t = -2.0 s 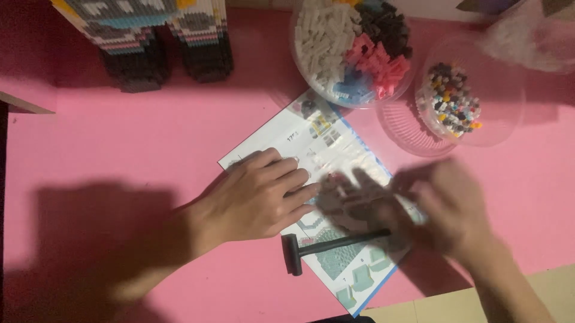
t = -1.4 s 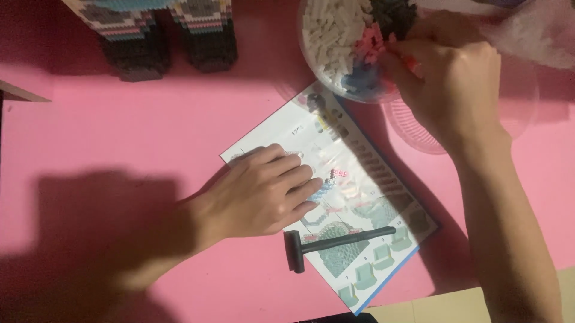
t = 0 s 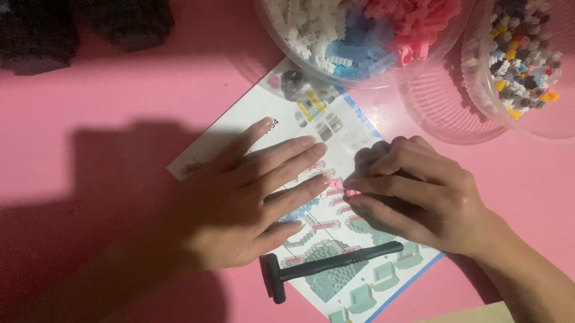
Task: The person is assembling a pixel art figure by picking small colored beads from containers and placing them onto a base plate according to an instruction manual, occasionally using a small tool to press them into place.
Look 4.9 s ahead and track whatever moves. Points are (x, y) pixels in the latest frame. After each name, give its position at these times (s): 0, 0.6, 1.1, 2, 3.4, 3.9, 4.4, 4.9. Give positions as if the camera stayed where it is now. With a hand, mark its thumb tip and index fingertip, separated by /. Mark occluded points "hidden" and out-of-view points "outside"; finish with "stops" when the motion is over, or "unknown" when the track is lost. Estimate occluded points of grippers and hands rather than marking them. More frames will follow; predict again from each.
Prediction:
small black toy hammer: (323, 265) (323, 265) (323, 265) (323, 265) (323, 265) (323, 265) (321, 268) (404, 195)
pink block piece: (348, 190) (335, 183) (333, 184) (338, 189) (330, 184) stops
right hand: (357, 207)/(350, 184) (346, 195)/(350, 183) (341, 199)/(347, 183) (338, 207)/(346, 181) (332, 201)/(339, 177) (333, 207)/(338, 177) (346, 273)/(336, 253) (442, 185)/(430, 181)

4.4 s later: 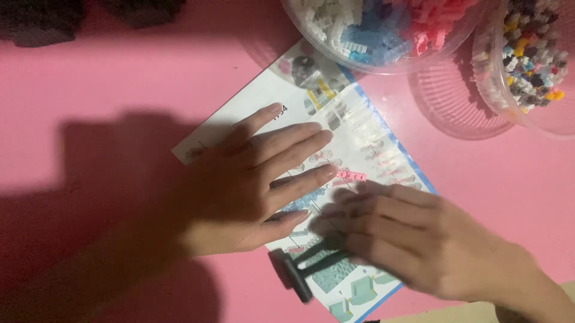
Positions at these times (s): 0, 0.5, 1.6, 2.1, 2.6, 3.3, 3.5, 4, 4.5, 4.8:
small black toy hammer: (328, 260) (410, 190) (330, 249) stops
pink, white and blue block assembly: (319, 189) (320, 191) (320, 191) (314, 189) (309, 191) (304, 189) (307, 184) stops
pink block piece: hidden hidden hidden hidden hidden (369, 183) (357, 170) (369, 162) (361, 168) (354, 165)
left hand: (309, 212)/(334, 169) (309, 214)/(326, 173) (307, 212)/(333, 172) (304, 221)/(320, 173) (303, 217)/(318, 169) (302, 206)/(314, 167) (302, 201)/(316, 162) (300, 203)/(315, 159) stops
right hand: (359, 263)/(346, 244) (452, 180)/(439, 176) (362, 275)/(387, 234) (436, 41)/(476, 57) outside (380, 201)/(369, 188) (365, 180)/(357, 164) (381, 179)/(379, 147) (361, 177)/(358, 160) (358, 174)/(354, 155)

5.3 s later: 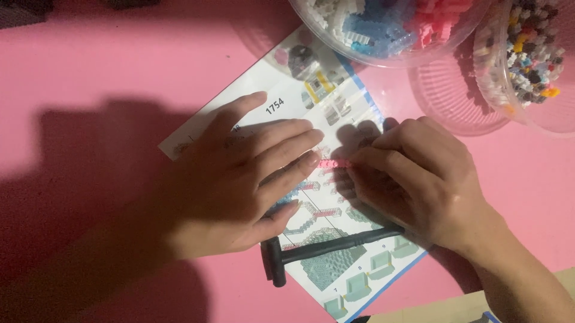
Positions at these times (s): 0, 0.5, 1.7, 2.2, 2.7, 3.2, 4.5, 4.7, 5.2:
small black toy hammer: (325, 247) (325, 247) (351, 265) (334, 247) stops
pink, white and blue block assembly: (304, 181) (303, 183) (309, 190) (309, 188) (321, 170) (330, 166) (310, 186) (308, 178) (316, 158)
left hand: (297, 204)/(313, 157) (297, 202)/(314, 158) (301, 206)/(316, 169) (310, 211)/(318, 168) (303, 209)/(323, 158) (305, 202)/(332, 165) (297, 158)/(275, 161) (281, 144)/(246, 134) (291, 182)/(294, 185)
right hand: (350, 167)/(355, 155) (365, 194)/(370, 151) (380, 270)/(379, 256) (408, 241)/(386, 200) (355, 181)/(344, 156) (349, 185)/(335, 160) (377, 198)/(385, 197) (379, 201)/(374, 188) (388, 162)/(392, 152)

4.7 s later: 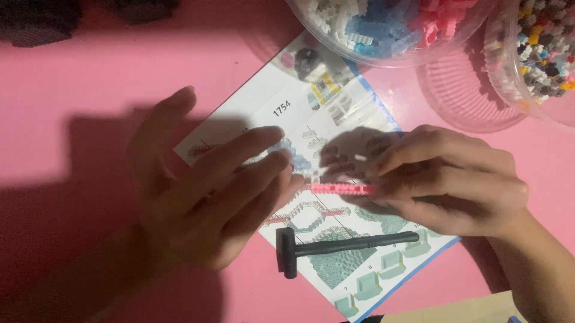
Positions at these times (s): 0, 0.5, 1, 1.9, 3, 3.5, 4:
pink, white and blue block assembly: (311, 180) (319, 160) (345, 160) (346, 160) (341, 151) (344, 152) (340, 156)
left hand: (285, 147)/(249, 139) (293, 185)/(296, 187) (312, 206)/(345, 154) (318, 208)/(342, 158) (315, 203)/(340, 141) (314, 206)/(338, 144) (309, 206)/(333, 150)
right hand: (383, 202)/(378, 189) (393, 163)/(396, 153) (358, 169)/(358, 152) (389, 185)/(395, 172) outside outside outside

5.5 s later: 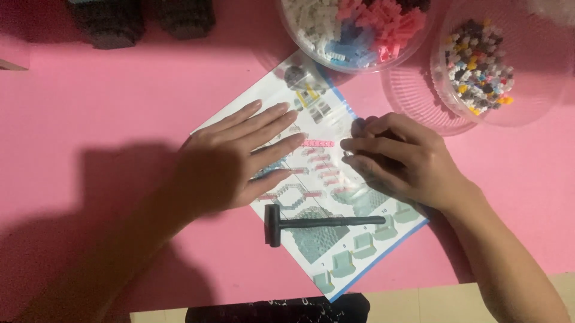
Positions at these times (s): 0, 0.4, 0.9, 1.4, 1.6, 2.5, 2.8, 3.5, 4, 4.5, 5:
small black toy hammer: (319, 223) (319, 223) (319, 223) (319, 223) (319, 223) (319, 223) (319, 223) (333, 203) (408, 135) (392, 195) (327, 224)
pink, white and blue block assembly: (304, 144) (304, 143) (291, 141) (320, 140) (322, 140) stops
small white block piece: (348, 153) (351, 160) (345, 158) (345, 148) (344, 135) (339, 138) (339, 138) (348, 137) stops
left hand: (288, 172)/(302, 137) (288, 170)/(303, 135) (313, 151)/(329, 112) (312, 143)/(325, 136) (316, 142)/(328, 133) (317, 139)/(326, 133) (318, 139)/(326, 135) (313, 139)/(325, 136) (317, 144)/(323, 135) (316, 138)/(325, 135) (319, 136)/(327, 135)
right hand: (354, 164)/(346, 143) (355, 167)/(351, 152) (350, 169)/(346, 147) (352, 156)/(345, 143) (351, 141)/(343, 128) (349, 144)/(344, 133) (343, 144)/(346, 130) (369, 211)/(356, 190) (451, 139)/(447, 136) (435, 191)/(428, 184) (355, 229)/(376, 216)

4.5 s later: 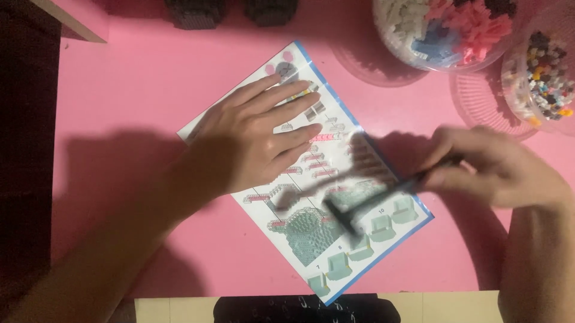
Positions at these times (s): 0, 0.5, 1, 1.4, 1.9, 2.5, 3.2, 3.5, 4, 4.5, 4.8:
small black toy hammer: (386, 194) (320, 226) (311, 219) stops
pink, white and blue block assembly: (314, 138) (317, 137) (316, 137) (316, 139) (307, 135) (313, 217) (316, 215) (316, 211) (317, 214) (315, 208) (338, 212)
left hand: (306, 136)/(316, 133) (310, 134)/(318, 133) (306, 139)/(320, 131) (310, 142)/(320, 130) (322, 139)/(288, 120) (321, 177)/(321, 157) (331, 190)/(330, 140) (328, 173)/(333, 153) (336, 168)/(337, 134) (340, 274)/(311, 261) (324, 268)/(316, 267)
right hand: (430, 188)/(422, 180) (349, 228)/(370, 214) (345, 213)/(351, 196) (342, 158)/(348, 134) (355, 138)/(357, 131) (341, 182)/(330, 177) (339, 165)/(341, 147) (344, 232)/(340, 192) (340, 255)/(324, 234) (336, 263)/(320, 249) (346, 256)/(332, 240)

